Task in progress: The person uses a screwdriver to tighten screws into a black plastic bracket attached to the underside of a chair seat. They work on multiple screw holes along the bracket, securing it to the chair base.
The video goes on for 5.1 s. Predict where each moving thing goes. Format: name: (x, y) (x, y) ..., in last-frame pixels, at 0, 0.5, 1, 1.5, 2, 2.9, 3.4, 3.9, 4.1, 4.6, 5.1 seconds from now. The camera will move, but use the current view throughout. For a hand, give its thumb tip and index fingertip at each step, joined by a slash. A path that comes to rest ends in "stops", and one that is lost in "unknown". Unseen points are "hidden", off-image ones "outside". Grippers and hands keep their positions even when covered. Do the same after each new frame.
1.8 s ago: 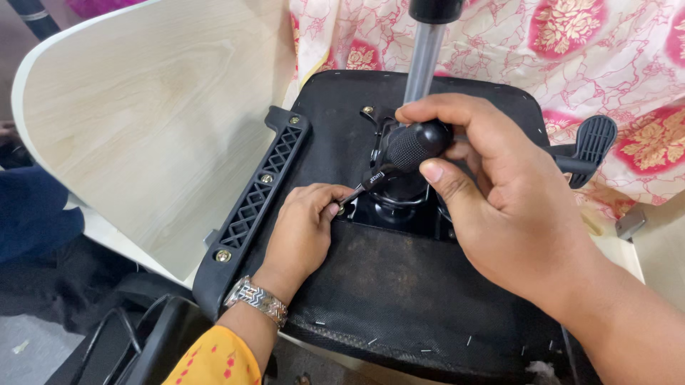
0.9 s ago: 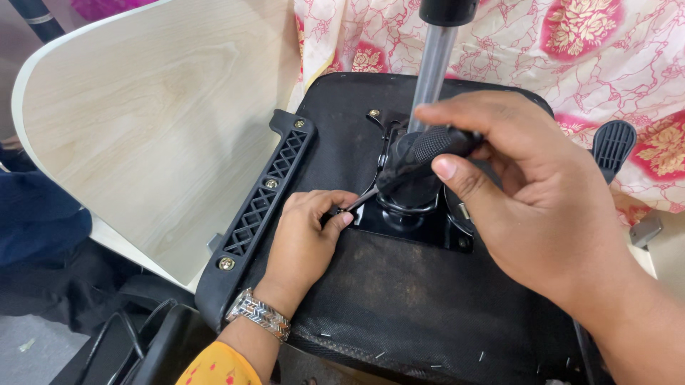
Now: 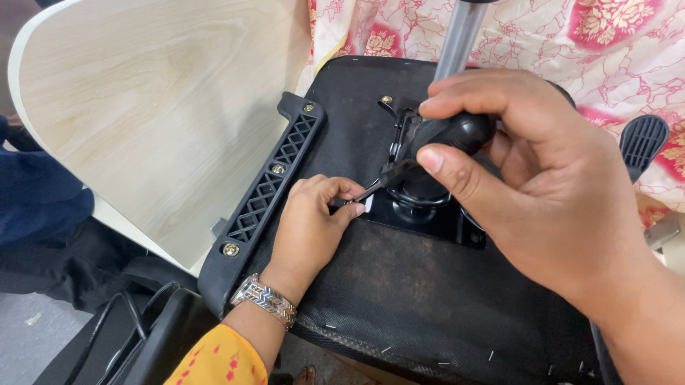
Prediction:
left hand: (361, 209)/(360, 193) (348, 207)/(360, 193) (349, 205)/(358, 193) (350, 206)/(356, 193) (353, 205)/(355, 193) stops
right hand: (435, 166)/(436, 108) (452, 159)/(448, 86) (436, 156)/(436, 89) (441, 146)/(437, 89) (428, 162)/(425, 108) (443, 167)/(427, 100) (452, 161)/(430, 85) (456, 154)/(432, 97) (451, 154)/(437, 83) (457, 157)/(438, 89) (445, 161)/(438, 77)

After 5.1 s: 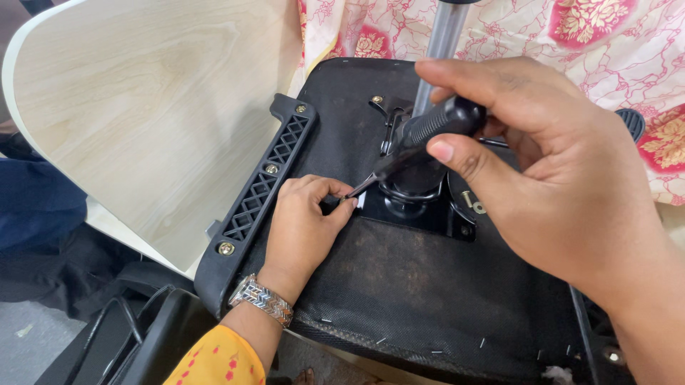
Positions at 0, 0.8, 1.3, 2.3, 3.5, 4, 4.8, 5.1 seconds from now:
black-handled screwdriver: (410, 145) (403, 140) (396, 140) (404, 149) (398, 169) (401, 147) (381, 139) (395, 150)
right hand: (440, 153)/(431, 72) (436, 146)/(414, 75) (437, 146)/(421, 76) (434, 141)/(430, 91) (444, 170)/(413, 149) (429, 153)/(432, 101) (401, 143)/(388, 97) (432, 152)/(403, 122)

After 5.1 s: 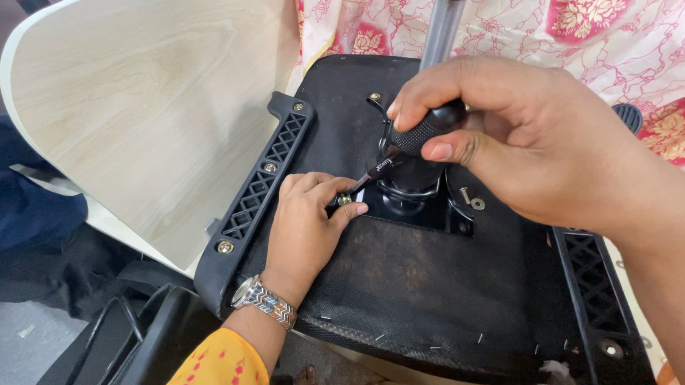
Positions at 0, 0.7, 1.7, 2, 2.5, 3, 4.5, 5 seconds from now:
black-handled screwdriver: (400, 145) (403, 132) (408, 136) (404, 145) (403, 131) (406, 133) (385, 121) (383, 127)
left hand: (364, 209)/(352, 185) (336, 191)/(349, 177) (331, 186)/(341, 168) (340, 196)/(357, 183) (342, 193)/(354, 186) (333, 182)/(339, 173) (348, 201)/(349, 189) (346, 200)/(350, 191)
right hand: (437, 147)/(408, 117) (426, 131)/(420, 75) (440, 136)/(416, 76) (452, 144)/(397, 119) (423, 130)/(422, 71) (442, 126)/(411, 97) (404, 118)/(385, 73) (410, 131)/(375, 105)

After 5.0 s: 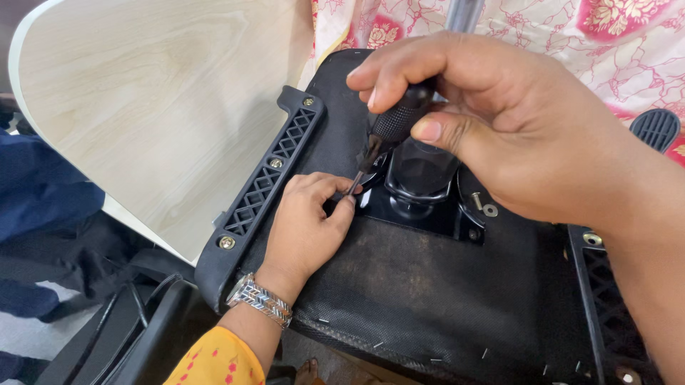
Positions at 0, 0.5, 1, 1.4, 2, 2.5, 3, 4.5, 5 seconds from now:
black-handled screwdriver: (387, 128) (387, 125) (408, 119) (383, 127) (364, 142) (398, 127) (430, 130) (555, 163) outside
brass screw: (349, 197) (348, 196) (351, 195) (350, 197) (345, 200) (347, 200) (350, 200) (323, 197) (492, 186)
left hand: (347, 199)/(352, 190) (351, 199)/(350, 192) (358, 200)/(351, 193) (360, 202)/(347, 193) (366, 209)/(347, 197) (356, 207)/(353, 194) (352, 205)/(353, 190) (326, 201)/(328, 191) (473, 205)/(465, 198)
right hand: (416, 133)/(379, 105) (408, 129)/(387, 67) (446, 104)/(422, 48) (388, 141)/(395, 60) (360, 173)/(340, 93) (423, 120)/(411, 51) (457, 126)/(468, 54) (624, 141)/(654, 80) outside

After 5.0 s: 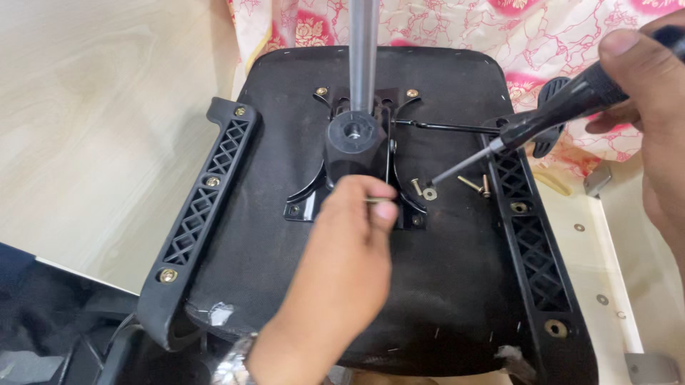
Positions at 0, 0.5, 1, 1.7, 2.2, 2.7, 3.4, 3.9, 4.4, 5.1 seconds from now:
black-handled screwdriver: (551, 112) (541, 84) (551, 71) (327, 106) (284, 96) (190, 156) (144, 155) (119, 144) (118, 134) (108, 136)
brass screw: (377, 200) hidden hidden (432, 193) stops
metal washer: hidden hidden (424, 174) (385, 207) stops
left hand: (383, 209)/(377, 203) (401, 181)/(403, 169) (407, 187)/(411, 172) (263, 231)/(265, 218) (245, 228)/(240, 213) (195, 235)/(160, 218) (167, 222)/(174, 210) (173, 208)/(185, 194) (176, 211)/(183, 193) (170, 213)/(182, 196)
right hand: (607, 46)/(603, 53) (605, 21)/(621, 11) outside (348, 61)/(365, 15) (290, 74)/(308, 17) (198, 128)/(207, 81) (138, 138)/(137, 83) (118, 129)/(55, 91) (109, 102)/(61, 71) (131, 102)/(57, 62)

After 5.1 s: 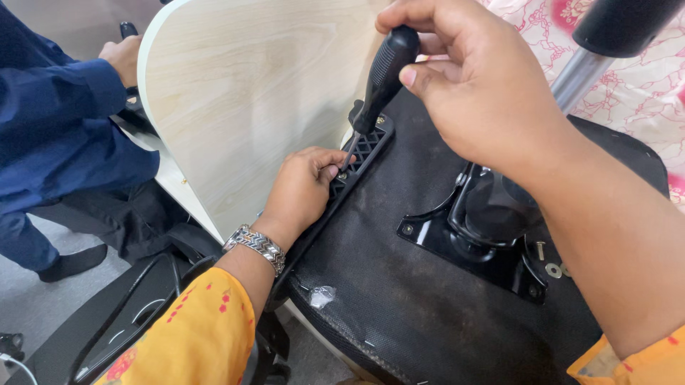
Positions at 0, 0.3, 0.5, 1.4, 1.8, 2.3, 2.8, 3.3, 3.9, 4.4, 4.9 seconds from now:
black-handled screwdriver: (377, 94) (376, 99) (378, 98) (379, 104) (381, 103) (379, 97) (380, 95) (384, 91) (389, 87) (391, 96) (391, 93)
right hand: (410, 75)/(387, 25) (381, 72)/(381, 35) (393, 71)/(383, 21) (397, 102)/(378, 68) (376, 74)/(377, 38) (390, 82)/(377, 36) (386, 80)/(373, 29) (398, 67)/(393, 23) (413, 64)/(397, 22) (397, 74)/(391, 43) (408, 78)/(391, 37)

